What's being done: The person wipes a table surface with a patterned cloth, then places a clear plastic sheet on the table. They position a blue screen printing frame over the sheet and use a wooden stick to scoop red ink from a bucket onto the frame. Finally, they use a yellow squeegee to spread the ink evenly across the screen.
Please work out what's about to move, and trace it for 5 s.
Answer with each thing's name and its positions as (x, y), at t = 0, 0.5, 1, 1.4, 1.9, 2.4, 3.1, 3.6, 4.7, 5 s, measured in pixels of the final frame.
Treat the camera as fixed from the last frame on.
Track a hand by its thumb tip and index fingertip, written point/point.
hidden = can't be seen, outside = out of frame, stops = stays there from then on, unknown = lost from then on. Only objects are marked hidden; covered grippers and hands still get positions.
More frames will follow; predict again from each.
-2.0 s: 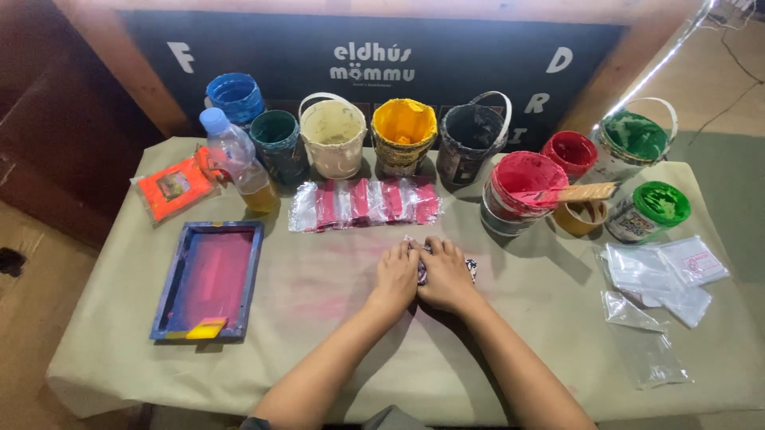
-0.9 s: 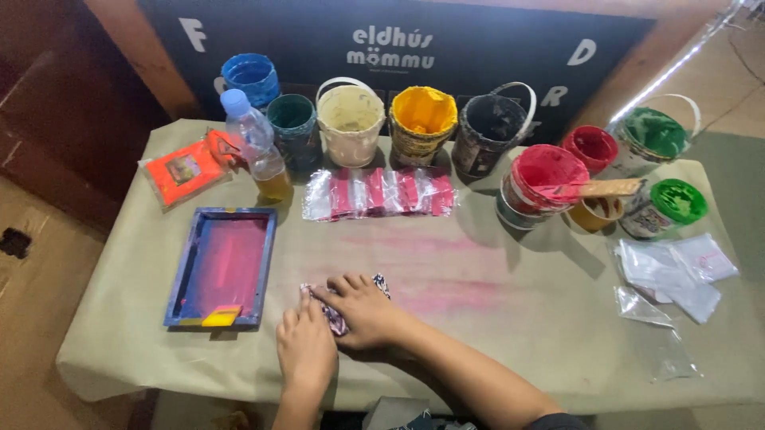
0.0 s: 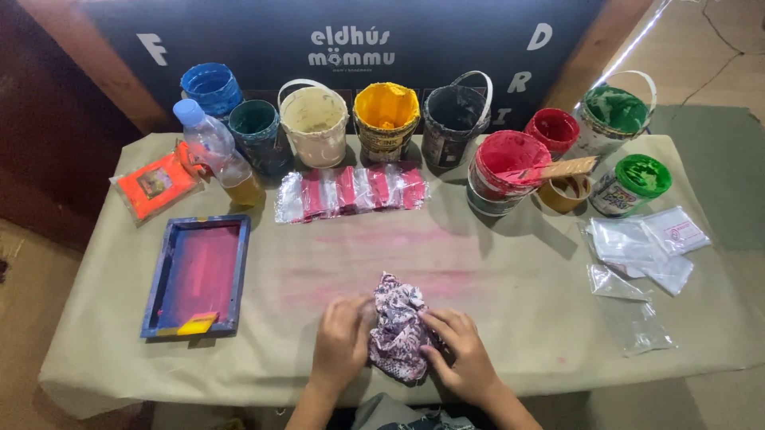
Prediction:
patterned cloth rag: (398, 328) (393, 316) (397, 312) (401, 314) (404, 315) (405, 311) (405, 314) (414, 307) (566, 231) (570, 236)
clear plastic sheet: (631, 313) (631, 313) (631, 313) (631, 313) (631, 313) (631, 313) (631, 313) (631, 313) (631, 313) (647, 317)
left hand: (372, 314)/(373, 299) (383, 292)/(379, 281) (403, 317)/(389, 279) (400, 320)/(388, 278) (405, 319)/(391, 279) (400, 321)/(390, 280) (404, 331)/(385, 280) (399, 341)/(395, 304) (530, 260)/(531, 232) (536, 258)/(549, 232)
right hand: (423, 347)/(420, 316) (406, 291)/(404, 278) (413, 282)/(407, 275) (404, 333)/(392, 305) (412, 351)/(407, 318) (396, 340)/(395, 309) (427, 347)/(421, 336) (407, 333)/(401, 300) (555, 257)/(552, 235) (619, 297)/(623, 282)

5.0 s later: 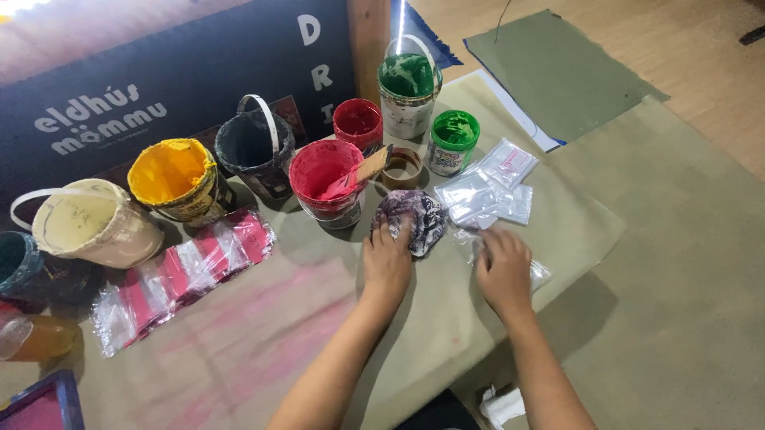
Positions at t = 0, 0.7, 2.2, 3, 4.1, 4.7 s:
patterned cloth rag: (412, 221) (398, 218) (387, 226) stops
clear plastic sheet: (508, 259) (491, 232) (594, 182) (432, 261) (236, 337) (244, 346)
left hand: (402, 248)/(402, 218) (401, 240)/(400, 220) (466, 190)/(467, 188) (390, 213)/(408, 180) (151, 387)/(130, 337) (158, 402)/(158, 367)
right hand: (481, 251)/(481, 235) (503, 207)/(499, 198) (576, 201)/(622, 188) (435, 228)/(440, 223) (305, 267)/(291, 258) (312, 301)/(299, 287)

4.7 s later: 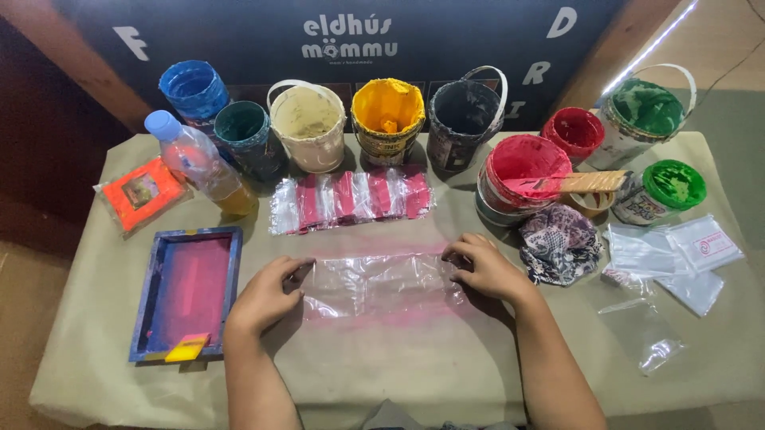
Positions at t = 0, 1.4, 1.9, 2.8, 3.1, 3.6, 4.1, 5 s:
clear plastic sheet: (382, 285) (372, 291) (373, 292) (374, 294) (376, 294) (373, 294) (366, 294) (366, 294)
left hand: (304, 293)/(311, 264) (294, 284)/(300, 272) (294, 284)/(301, 275) (295, 285)/(302, 273) (295, 285)/(301, 274) (292, 283)/(300, 275) (285, 263)/(290, 254) (140, 309)/(146, 298)
right hand: (453, 278)/(446, 260) (453, 281)/(444, 260) (455, 281)/(448, 263) (455, 278)/(449, 263) (456, 278)/(452, 264) (454, 277)/(449, 262) (458, 253)/(453, 245) (227, 335)/(219, 299)

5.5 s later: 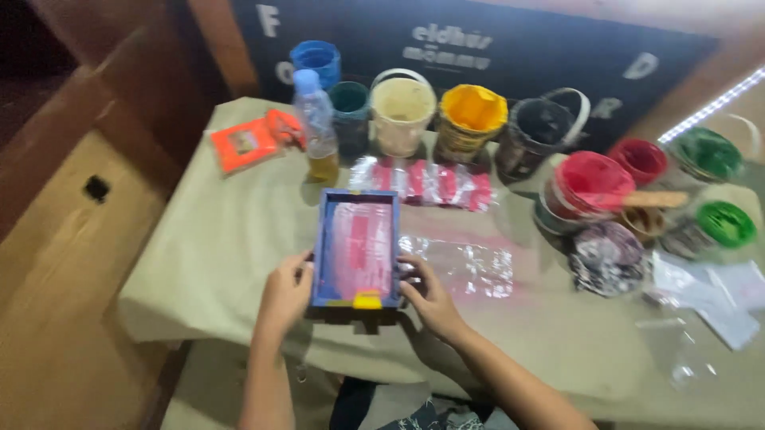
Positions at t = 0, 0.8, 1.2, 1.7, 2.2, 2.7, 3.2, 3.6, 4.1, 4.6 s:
blue screen printing frame with yellow squeegee: (357, 248) (513, 280) (506, 280) (501, 287) (502, 273) stops
left hand: (309, 264)/(310, 251) (472, 295)/(468, 273) (464, 297)/(461, 276) (455, 293)/(454, 286) (463, 287)/(455, 271) stops
right hand: (399, 284)/(396, 258) (564, 308)/(562, 293) (559, 307)/(553, 295) (555, 308)/(548, 296) (543, 307)/(544, 283) (549, 304)/(548, 282) (548, 304)/(545, 284) stops

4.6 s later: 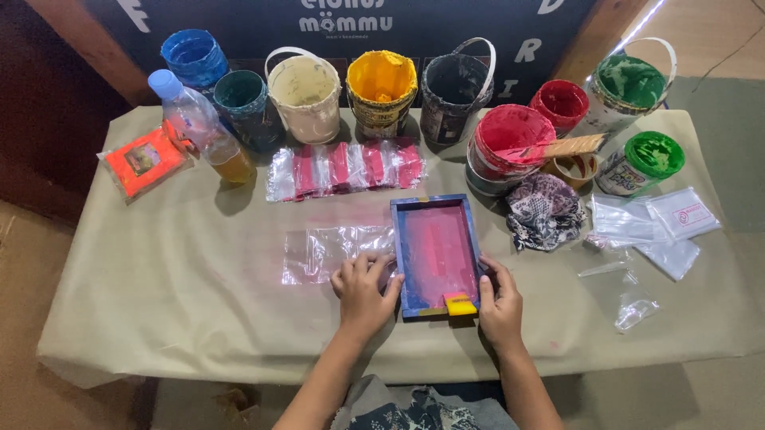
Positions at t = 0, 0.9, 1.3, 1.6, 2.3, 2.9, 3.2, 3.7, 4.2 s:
left hand: (401, 278)/(392, 261) (329, 260)/(325, 243) (307, 252)/(304, 241) (302, 251)/(299, 241) (302, 253)/(299, 245) (300, 252)/(298, 243) (354, 280)/(350, 265) (411, 291)/(402, 266) (409, 295)/(400, 270)
right hand: (486, 278)/(480, 259) (484, 281)/(486, 257) (480, 283)/(485, 259) (481, 283)/(485, 259) (485, 285)/(498, 261) stops

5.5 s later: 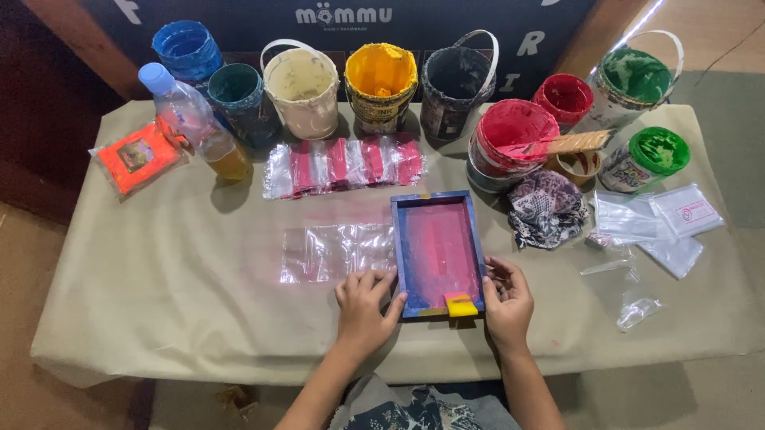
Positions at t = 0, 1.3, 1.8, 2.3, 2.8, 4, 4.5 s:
left hand: (404, 297)/(395, 274) (404, 294)/(392, 272) (380, 299)/(388, 295) (376, 300)/(390, 296) (379, 299)/(391, 297) (383, 294)/(388, 290) (394, 293)/(397, 273)

